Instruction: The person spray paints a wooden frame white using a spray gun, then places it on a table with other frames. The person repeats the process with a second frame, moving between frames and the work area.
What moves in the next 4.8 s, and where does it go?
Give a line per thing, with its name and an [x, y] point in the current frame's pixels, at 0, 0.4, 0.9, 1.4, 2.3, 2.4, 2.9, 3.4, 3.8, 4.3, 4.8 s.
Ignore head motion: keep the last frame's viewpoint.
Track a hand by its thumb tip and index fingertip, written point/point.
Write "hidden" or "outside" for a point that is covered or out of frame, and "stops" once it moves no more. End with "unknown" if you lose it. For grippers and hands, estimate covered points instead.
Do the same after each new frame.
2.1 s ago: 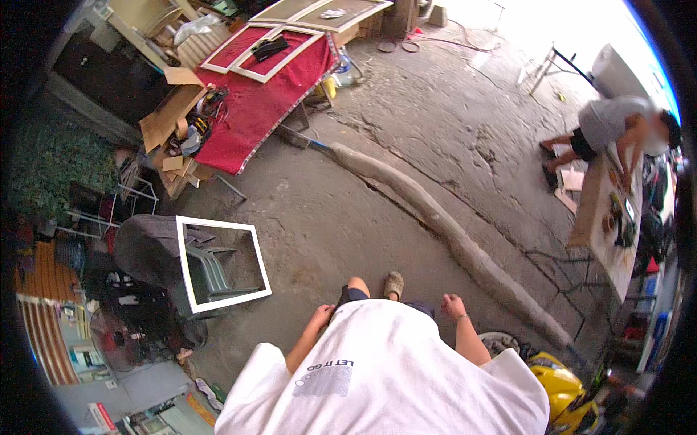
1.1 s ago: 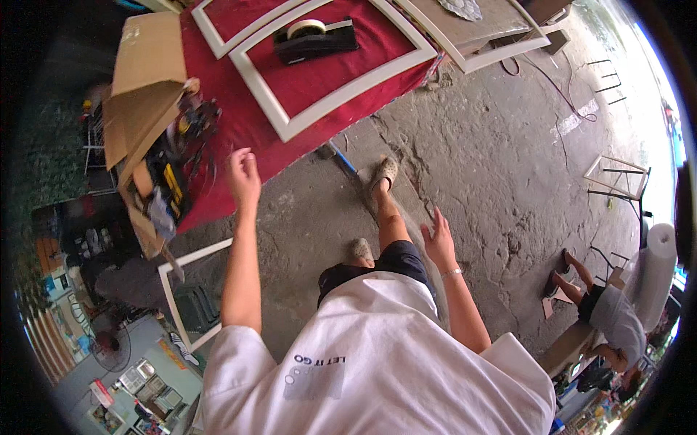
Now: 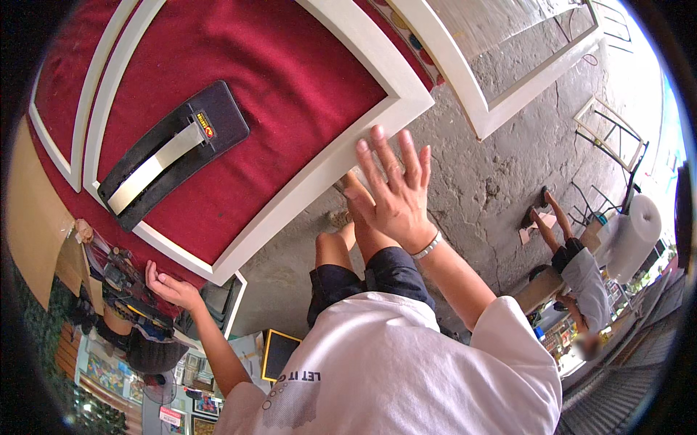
left hand: [158, 274]/[153, 263] [158, 276]/[154, 264] [160, 273]/[157, 263] [159, 268]/[156, 258] [314, 273]/[312, 262] [388, 259]/[389, 249] [451, 166]/[437, 164] [562, 89]/[552, 87] [611, 69]/[606, 68] [618, 94]/[612, 93] [619, 96]/[613, 96]
right hand: [346, 192]/[356, 143] [345, 192]/[363, 139] [351, 190]/[364, 140] [268, 275]/[250, 249] [369, 274]/[369, 272] [377, 264]/[376, 262] [518, 243]/[511, 244] [579, 184]/[573, 186] [627, 156]/[626, 162] [627, 143]/[630, 151] [628, 134]/[625, 137]

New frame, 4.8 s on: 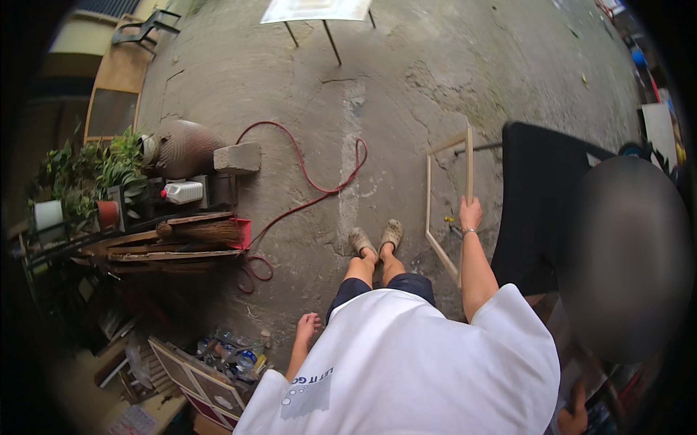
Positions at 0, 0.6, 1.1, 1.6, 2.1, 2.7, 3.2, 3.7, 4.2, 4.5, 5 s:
unpainted wooden frame: [450, 201] [486, 95] outside outside [246, 34] [231, 148] [300, 335] [345, 383] [359, 400] [343, 404] [325, 423]
left hand: [313, 312]/[317, 313] [327, 160]/[330, 168] [315, 15]/[333, 25] [244, 42]/[261, 49] [173, 64]/[192, 83] [192, 161]/[228, 234] [274, 373]/[290, 399] [327, 427]/[337, 431] [343, 430]/[351, 425] outside/[337, 430] outside
right hand: [463, 195]/[469, 200] [580, 134]/[565, 123] unknown

